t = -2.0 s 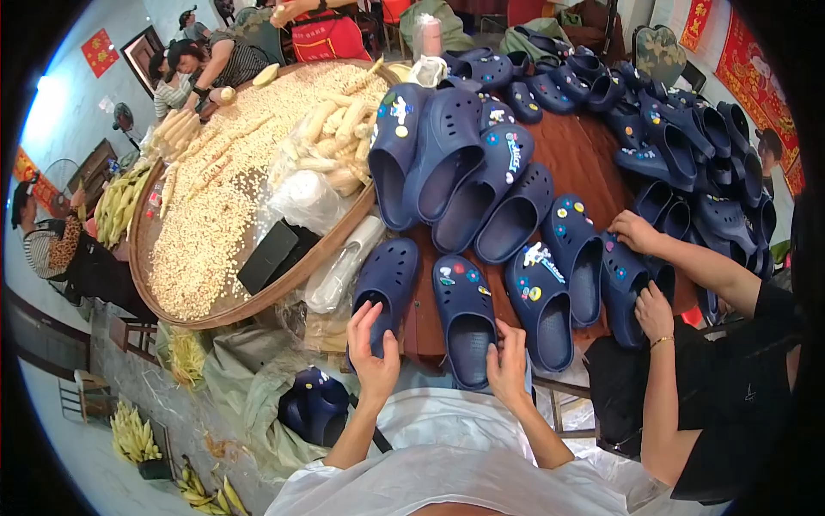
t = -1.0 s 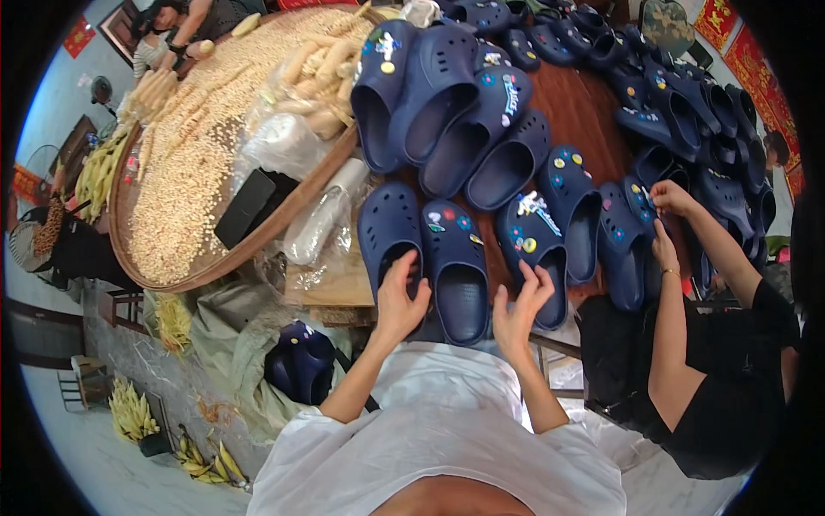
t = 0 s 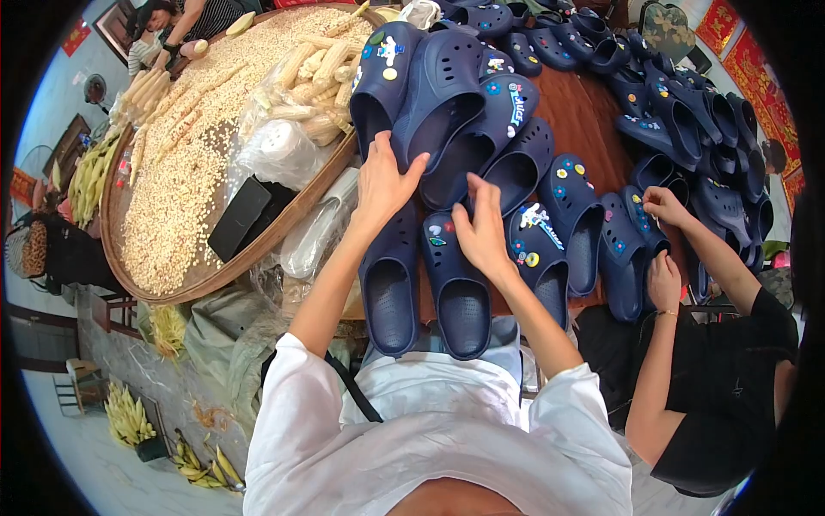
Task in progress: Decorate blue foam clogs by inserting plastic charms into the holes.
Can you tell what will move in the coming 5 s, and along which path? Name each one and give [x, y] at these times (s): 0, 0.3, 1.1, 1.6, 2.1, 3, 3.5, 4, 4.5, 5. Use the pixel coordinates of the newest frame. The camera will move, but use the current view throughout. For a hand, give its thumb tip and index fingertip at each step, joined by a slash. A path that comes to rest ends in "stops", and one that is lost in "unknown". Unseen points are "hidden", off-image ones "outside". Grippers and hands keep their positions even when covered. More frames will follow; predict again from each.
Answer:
plain navy foam clog: [441, 97] [437, 98] [323, 258] [335, 252] [334, 256] [334, 256] [334, 256] [334, 256] [333, 251] [326, 255]
navy clog with Alice charm: [482, 138] [482, 138] [482, 138] [482, 138] [482, 138] [482, 138] [474, 135] [465, 152] [436, 278] [485, 301]
pink candy charm: hidden hidden hidden hidden hidden hidden hidden hidden [442, 256] [497, 294]
pink candy charm: hidden hidden hidden hidden hidden hidden hidden hidden [449, 194] [503, 227]
blue and white Alice lettering charm: [517, 108] [517, 108] [517, 108] [517, 108] [517, 108] [517, 108] [524, 109] [516, 116] [462, 229] [517, 261]
left hand: [421, 155]/[386, 131] [406, 145]/[385, 129] [302, 326]/[292, 309] [316, 313]/[296, 296] [373, 330]/[366, 310] [415, 283]/[400, 255] [384, 309]/[370, 284] [378, 290]/[356, 273] [366, 278]/[354, 269] [358, 278]/[345, 272]
right hand: [459, 208]/[470, 177] [459, 183]/[478, 154] [405, 274]/[407, 244] [402, 271]/[404, 246] [435, 234]/[443, 206] [488, 125]/[477, 126] [495, 132]/[484, 130] [520, 143]/[505, 140] [486, 280]/[472, 290] [536, 313]/[524, 303]

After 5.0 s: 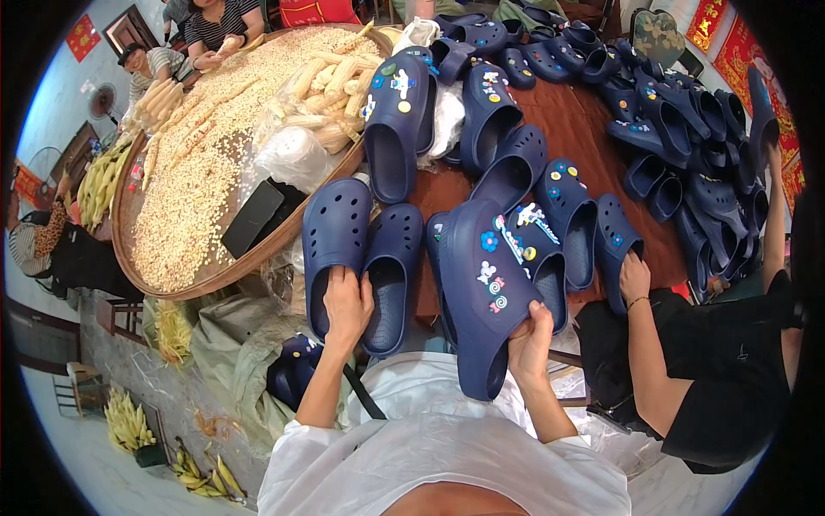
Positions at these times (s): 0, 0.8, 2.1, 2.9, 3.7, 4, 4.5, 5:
plain navy foam clog: [389, 275] [402, 233] [511, 160] [475, 166] stops
plain navy foam clog: [335, 252] [354, 178] [466, 102] [435, 134] stops
navy clog with Alice charm: [485, 290] [496, 291] [497, 309] [406, 305] [399, 297] [394, 287] stops
pink candy charm: [496, 285] [493, 289] [487, 319] [393, 316] [377, 283] [373, 272] stops
pink candy charm: [499, 222] [519, 230] [500, 255] [394, 248] [392, 240] [395, 228] stops
blue and white Alice lettering charm: [512, 245] [531, 253] [517, 271] [411, 264] [401, 256] [402, 245] [394, 243] [394, 241]
left hand: [365, 275]/[352, 270] [351, 239]/[333, 215] [485, 134]/[479, 115] [347, 235]/[347, 219] [375, 268]/[369, 245] [376, 326]/[374, 306] [396, 298]/[396, 283] [392, 270]/[399, 251]
right hand: [534, 301]/[523, 293] [518, 316]/[522, 299] [514, 343]/[518, 320] [419, 343]/[422, 310] [392, 330]/[389, 311] [392, 317]/[385, 293] [431, 292]/[424, 280] [416, 260]/[416, 246]

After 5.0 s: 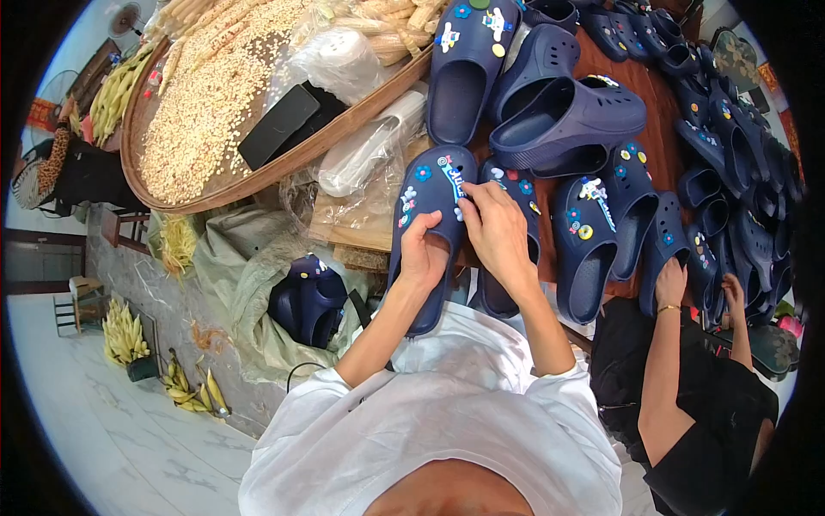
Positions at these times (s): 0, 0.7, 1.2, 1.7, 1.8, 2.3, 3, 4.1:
navy clog with Alice charm: [431, 232] [414, 241] [409, 244] [413, 241] [414, 242] [413, 243] [398, 255] [396, 252]
pink candy charm: [409, 205] [398, 237] [394, 239] [390, 232] [389, 232] [396, 235] [425, 241] [426, 236]
pink candy charm: [445, 160] [441, 183] [436, 182] [431, 182] [431, 182] [444, 187] [455, 198] [452, 196]
blue and white Alice lettering charm: [454, 181] [449, 198] [447, 212] [443, 212] [444, 214] [451, 216] [452, 218] hidden
left hand: [436, 210]/[446, 189] [435, 258]/[445, 247] [434, 260]/[440, 242] [420, 251]/[432, 229] [419, 252]/[430, 228] [433, 258]/[439, 241] [465, 263]/[463, 243] [396, 259]/[402, 240]
right hand: [465, 204]/[467, 188] [448, 206]/[466, 209] [445, 202]/[463, 211] [464, 206]/[471, 205] [467, 215]/[472, 207] [459, 229]/[458, 213] [436, 253]/[451, 247] [414, 247]/[451, 247]

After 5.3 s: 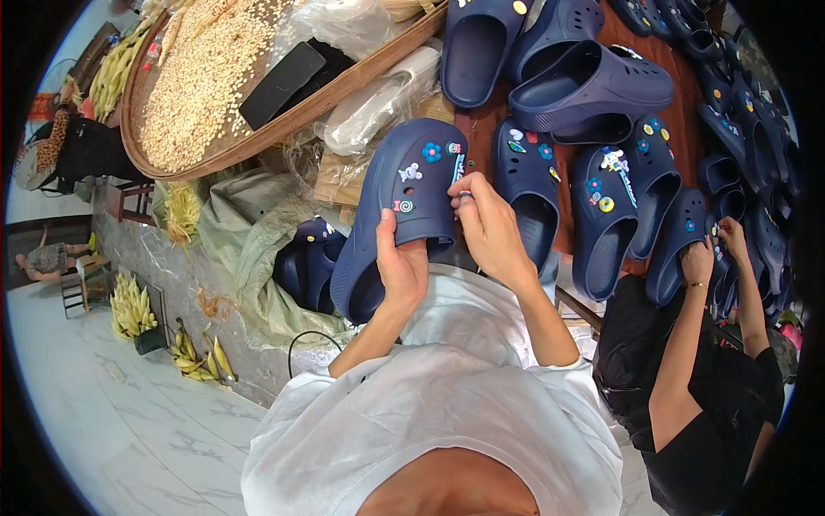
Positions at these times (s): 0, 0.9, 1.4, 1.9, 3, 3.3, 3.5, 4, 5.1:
navy clog with heart and flower charms: [527, 193] [527, 193] [527, 193] [507, 196] [508, 202] [507, 204] [505, 205] [508, 204] [505, 189]
navy clog with Alice charm: [400, 213] [432, 177] [430, 185] stops
pink candy charm: [465, 196] [541, 168] [516, 156] [504, 173] [496, 211] [489, 210] [484, 210] [473, 209] [498, 161]
pink candy charm: [454, 148] [467, 110] stops
blue and white Alice lettering charm: [458, 170] [473, 136] stops
left hand: [382, 209]/[400, 186] [398, 165]/[420, 156] [501, 234]/[516, 224] [488, 201]/[509, 187] [490, 206]/[509, 206] [484, 209]/[499, 213] [481, 210]/[493, 213] [471, 193]/[483, 195] [496, 193]/[507, 182]
right hand: [462, 197]/[460, 190] [536, 174]/[537, 162] [521, 164]/[519, 152] [509, 179]/[505, 166] [504, 222]/[503, 209] [501, 226]/[502, 216] [502, 231]/[502, 221] [516, 253]/[519, 244] [524, 213]/[528, 196]

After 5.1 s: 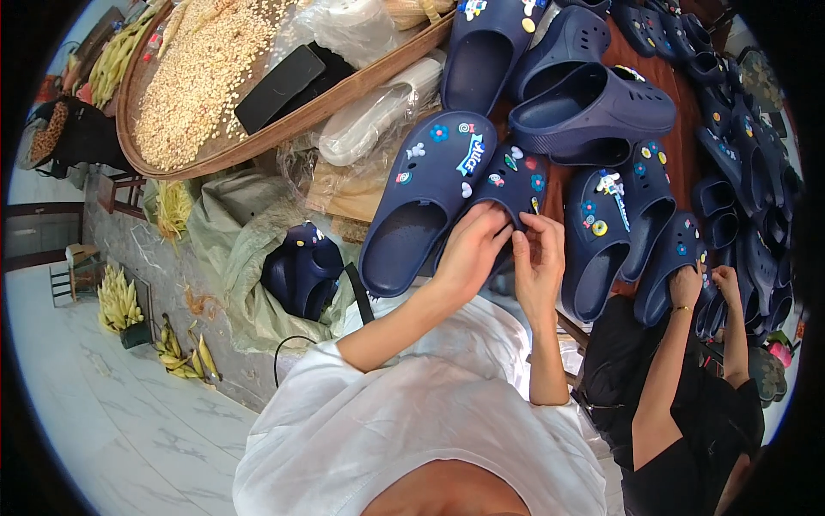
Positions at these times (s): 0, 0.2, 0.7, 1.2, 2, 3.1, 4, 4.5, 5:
pink candy charm: [465, 128] [465, 128] [466, 130] [466, 131] [466, 131] [535, 206] [525, 221] [520, 229] [525, 222]
blue and white Alice lettering charm: [472, 155] [472, 155] [465, 166] [459, 170] [462, 170] [465, 158] stops
left hand: [493, 212]/[503, 201] [451, 242]/[466, 233] [418, 200]/[426, 184] [423, 150]/[445, 138] [458, 161]/[459, 142] [412, 179]/[424, 166] [520, 228]/[528, 212] [516, 234]/[525, 221] [517, 237]/[521, 213]
right hand: [519, 233]/[524, 217] [524, 218]/[528, 205] [470, 144]/[473, 123] [458, 144]/[466, 130] [456, 139]/[468, 125] [530, 211]/[533, 207] [528, 219]/[528, 218] [520, 223]/[522, 226] [525, 228]/[528, 224]

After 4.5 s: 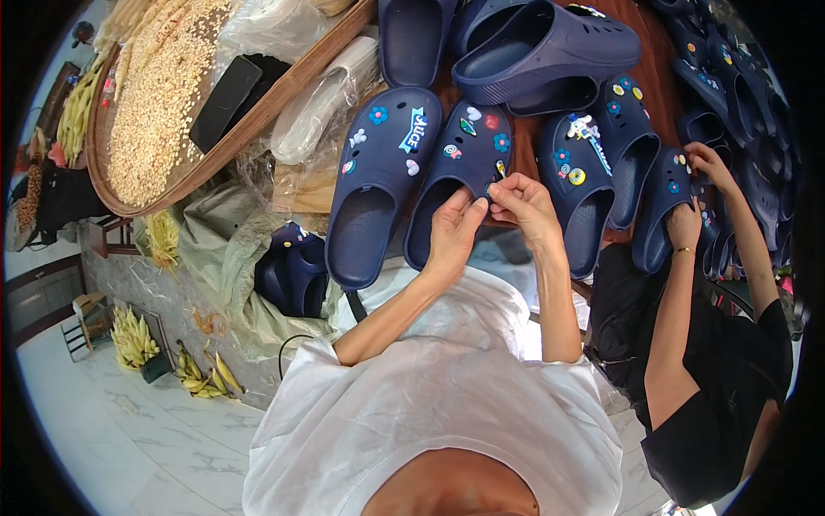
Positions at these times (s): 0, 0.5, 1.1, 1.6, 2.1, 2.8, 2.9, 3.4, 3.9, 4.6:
plain navy foam clog: [547, 50] [547, 50] [547, 50] [547, 50] [547, 50] [547, 50] [557, 52] [557, 79] [450, 172] [455, 164]
navy clog with heart and flower charms: [459, 181] [460, 178] [457, 182] [453, 199] [439, 208] [439, 210] [433, 216] [384, 207] [345, 211] [357, 204]
navy clog with Alice charm: [382, 183] [382, 183] [382, 183] [378, 181] [372, 180] [374, 179] [368, 185] [331, 158] [309, 151] [320, 143]
pink candy charm: [452, 152] [453, 144] [451, 142] [443, 168] [424, 180] [420, 184] [409, 189] hidden hidden hidden
pink candy charm: [491, 191] [495, 183] [494, 180] [486, 202] [471, 214] [467, 219] [458, 226] [367, 237] [317, 238] [332, 231]
blue and white Alice lettering charm: [414, 130] [414, 130] [414, 130] [407, 123] [400, 128] [401, 132] [392, 137] [322, 140] [299, 142] [312, 134]
left hand: [485, 198]/[494, 182] [487, 200]/[489, 175] [384, 232]/[369, 207] [397, 199]/[377, 172] [418, 218]/[391, 186] [404, 216]/[393, 195] [397, 220]/[387, 200] [351, 226]/[337, 198] [333, 231]/[323, 203] [334, 220]/[327, 194]
right hand: [490, 185]/[494, 188] [496, 189]/[499, 185] [459, 241]/[496, 207] [450, 260]/[488, 221] [438, 270]/[479, 228] [516, 69]/[582, 53] [508, 60]/[583, 49] [550, 123]/[600, 88] [467, 212]/[487, 166] [474, 67]/[492, 51]

